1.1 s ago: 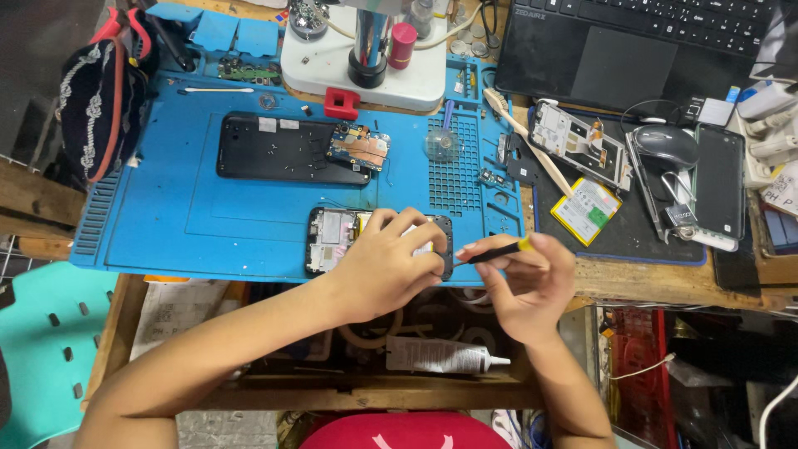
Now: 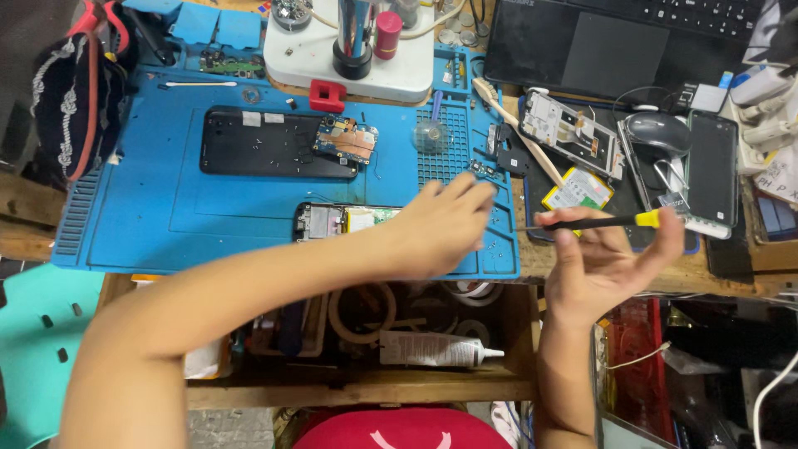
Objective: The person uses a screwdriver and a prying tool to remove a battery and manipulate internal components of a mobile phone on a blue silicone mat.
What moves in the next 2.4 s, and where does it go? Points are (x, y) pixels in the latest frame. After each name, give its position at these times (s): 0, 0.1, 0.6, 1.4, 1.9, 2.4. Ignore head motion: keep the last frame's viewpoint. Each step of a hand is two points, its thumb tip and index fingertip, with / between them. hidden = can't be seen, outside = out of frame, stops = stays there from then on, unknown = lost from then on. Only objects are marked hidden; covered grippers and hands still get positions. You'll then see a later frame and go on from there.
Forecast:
black screwdriver with yellow cap: (596, 222) (614, 218) (531, 213) (445, 239) (447, 216) (451, 198)
left hand: (476, 253)/(471, 235) (492, 250)/(489, 235) (462, 208)/(463, 203) (373, 290)/(379, 207) (374, 289)/(385, 211) (394, 290)/(412, 243)
right hand: (560, 225)/(659, 210) (576, 220)/(681, 210) (516, 227)/(522, 209) (451, 266)/(425, 245) (451, 245)/(427, 219) (448, 228)/(430, 199)

